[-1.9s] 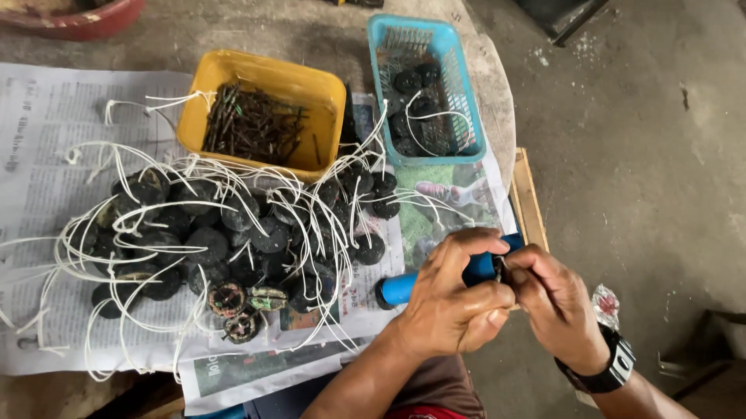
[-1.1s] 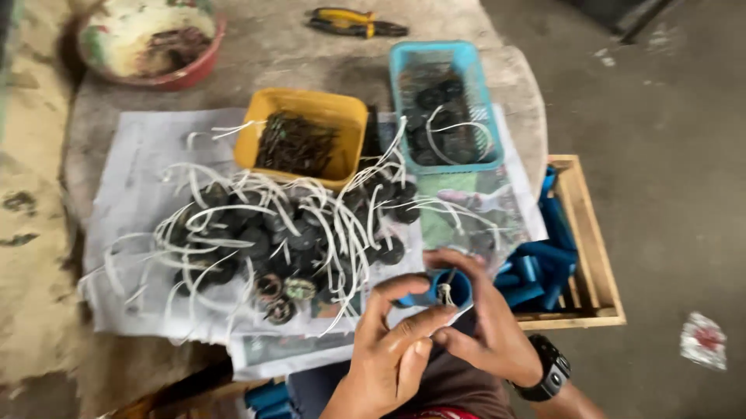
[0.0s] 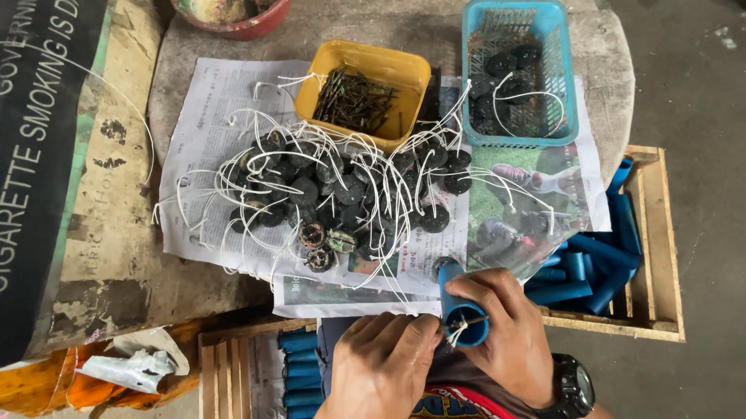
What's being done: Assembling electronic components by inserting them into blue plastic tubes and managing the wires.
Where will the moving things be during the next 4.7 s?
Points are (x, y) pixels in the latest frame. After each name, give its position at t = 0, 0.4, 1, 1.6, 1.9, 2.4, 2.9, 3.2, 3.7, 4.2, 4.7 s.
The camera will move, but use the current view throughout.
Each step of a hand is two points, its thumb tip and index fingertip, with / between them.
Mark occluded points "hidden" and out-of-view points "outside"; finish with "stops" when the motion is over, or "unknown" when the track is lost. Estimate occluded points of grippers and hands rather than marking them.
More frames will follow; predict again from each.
blue plastic tube with black end cap: (459, 303) (460, 302) (463, 300) (498, 285) (528, 260) (537, 279) (573, 247) (565, 227) (545, 216) (533, 208) (525, 203)
rusty metal nail: (469, 322) (473, 320) (477, 319) (556, 285) (620, 211) (658, 234) (703, 177) (676, 146) (622, 125) (589, 118) hidden
left hand: (438, 333)/(430, 326) (442, 335)/(437, 325) (445, 335)/(440, 329) (449, 349)/(432, 296) (447, 332)/(413, 264) (441, 320)/(426, 246) (435, 267)/(463, 246) (446, 260)/(465, 241) (455, 277)/(457, 239) (466, 274)/(462, 234) (472, 268)/(467, 226)
right hand: (439, 325)/(451, 286) (454, 316)/(454, 282) (463, 311)/(456, 280) (504, 293)/(506, 259) (594, 232)/(562, 222) (586, 279)/(562, 241) (625, 235)/(599, 214) (612, 196)/(591, 184) (586, 171)/(564, 171) (565, 157)/(545, 164) (548, 146)/(531, 160)

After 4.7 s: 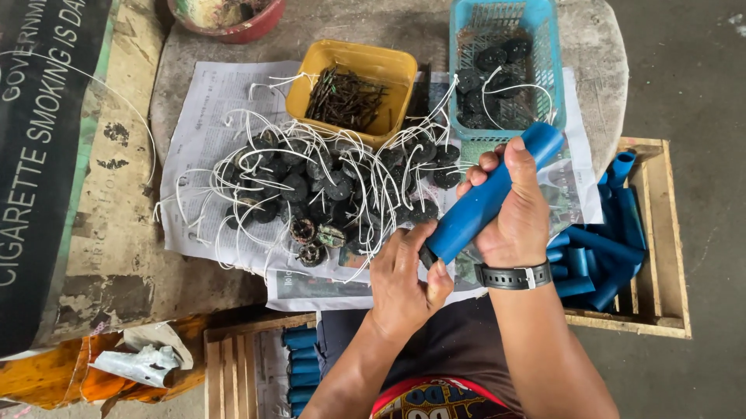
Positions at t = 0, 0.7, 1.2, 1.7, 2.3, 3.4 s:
blue plastic tube with black end cap: (492, 196) (482, 210) (457, 305) (461, 323) (452, 311) (366, 298)
left hand: (439, 260)/(436, 220) (431, 271)/(399, 228) (451, 338)/(417, 268) (427, 344)/(426, 294) (401, 307)/(401, 268) (368, 340)/(356, 282)
right hand: (515, 139)/(501, 154) (513, 190)/(480, 189) (436, 328)/(436, 261) (425, 347)/(434, 284) (404, 325)/(419, 273) (358, 328)/(353, 260)

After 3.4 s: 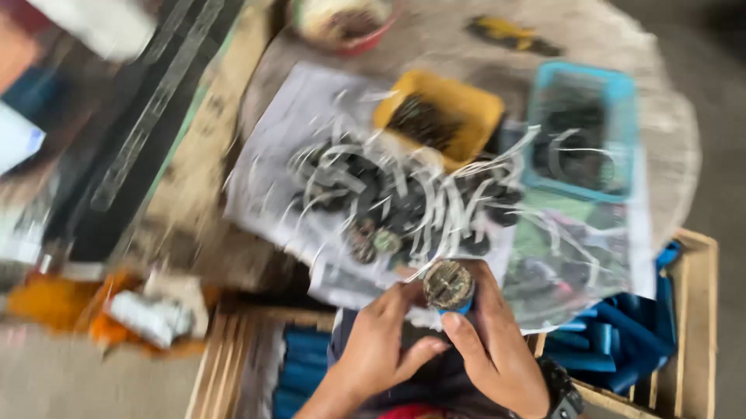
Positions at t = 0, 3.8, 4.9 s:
left hand: (435, 337)/(424, 283) (385, 204)/(374, 166) (359, 140)/(382, 115)
right hand: (444, 317)/(437, 258) outside/(604, 417) (604, 355)/(613, 354)

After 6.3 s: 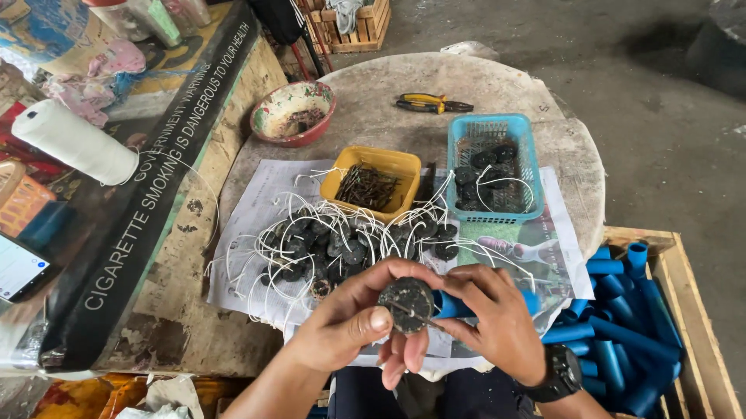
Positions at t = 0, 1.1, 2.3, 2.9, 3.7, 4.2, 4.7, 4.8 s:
black disc with white string: (407, 305) (409, 304) (432, 304) (428, 306) (534, 245) (537, 252) (516, 263) (501, 267)
blue plastic tube: (480, 304) (452, 315) (451, 313) (439, 313) (500, 290) (496, 297) (475, 303) (467, 308)
left hand: (383, 317)/(439, 286) (396, 299)/(433, 288) (434, 325)/(422, 283) (441, 326)/(432, 286) (409, 328)/(404, 307) (458, 336)/(452, 329) (436, 322)/(423, 321) (435, 322)/(420, 321)
right hand: (434, 323)/(439, 282) (433, 338)/(428, 292) (434, 322)/(444, 283) (428, 328)/(437, 292) (549, 258)/(527, 246) (548, 267)/(525, 253) (528, 276)/(508, 264) (516, 280)/(496, 272)

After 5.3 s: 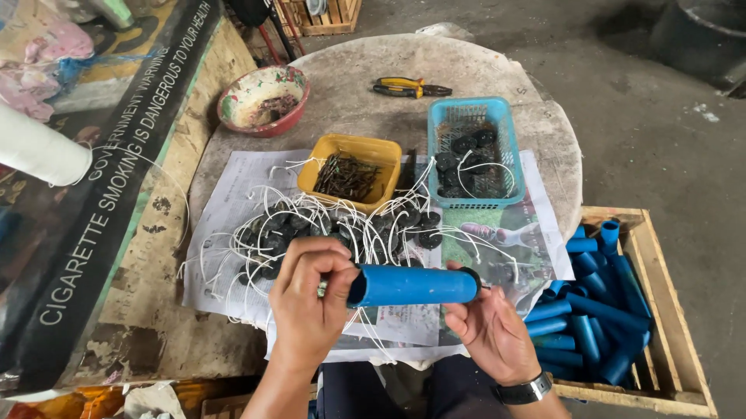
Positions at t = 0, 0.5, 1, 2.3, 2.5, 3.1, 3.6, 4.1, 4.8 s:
black disc with white string: (472, 284) (472, 287) (410, 271) (428, 308) (441, 307) (430, 312) hidden hidden hidden
blue plastic tube: (411, 286) (416, 291) (405, 302) (442, 329) (442, 333) (448, 310) (436, 309) (430, 299) (435, 305)
left hand: (350, 267)/(347, 266) (360, 273)/(356, 272) (406, 273)/(397, 280) (352, 178)/(358, 186) (361, 177)/(362, 179) (369, 174)/(370, 171) (417, 309)/(399, 313) (403, 305)/(393, 312) (415, 303)/(395, 310)
right hand: (494, 288)/(462, 280) (479, 296)/(454, 269) (469, 300)/(462, 278) (458, 325)/(455, 331) (453, 335)/(447, 354) (469, 293)/(466, 297) (445, 289)/(444, 292) (444, 283)/(441, 284) (449, 289)/(442, 286)

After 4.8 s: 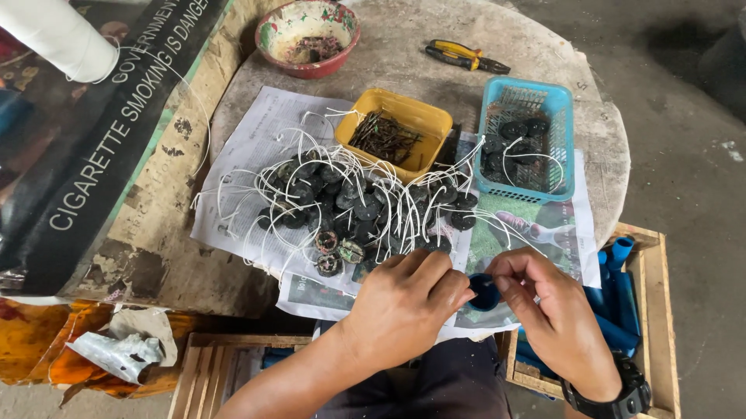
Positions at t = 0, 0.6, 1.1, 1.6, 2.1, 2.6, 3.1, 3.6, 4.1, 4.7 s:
blue plastic tube: (481, 292) (471, 294) (481, 299) (484, 304) (489, 299) (491, 298) (493, 290) (485, 279) (486, 281) (495, 272)
rusty metal nail: hidden hidden hidden hidden hidden hidden (499, 280) (494, 265) (496, 271) (503, 262)
left hand: (476, 289)/(450, 291) (473, 282)/(448, 278) (481, 270)/(453, 274) (479, 265)/(457, 272) (488, 252)/(470, 260) (492, 248)/(473, 257) (506, 238)/(489, 247) (495, 225)/(477, 249) (497, 231)/(475, 254) (506, 218)/(477, 256)
right hand: (501, 279)/(492, 274) (485, 282)/(482, 289) (488, 279)/(480, 279) (489, 280)/(491, 289) (497, 276)/(501, 284) (502, 273)/(504, 279) (505, 265)/(504, 266) (503, 257)/(501, 263) (508, 258)/(501, 263) (537, 262)/(517, 260)

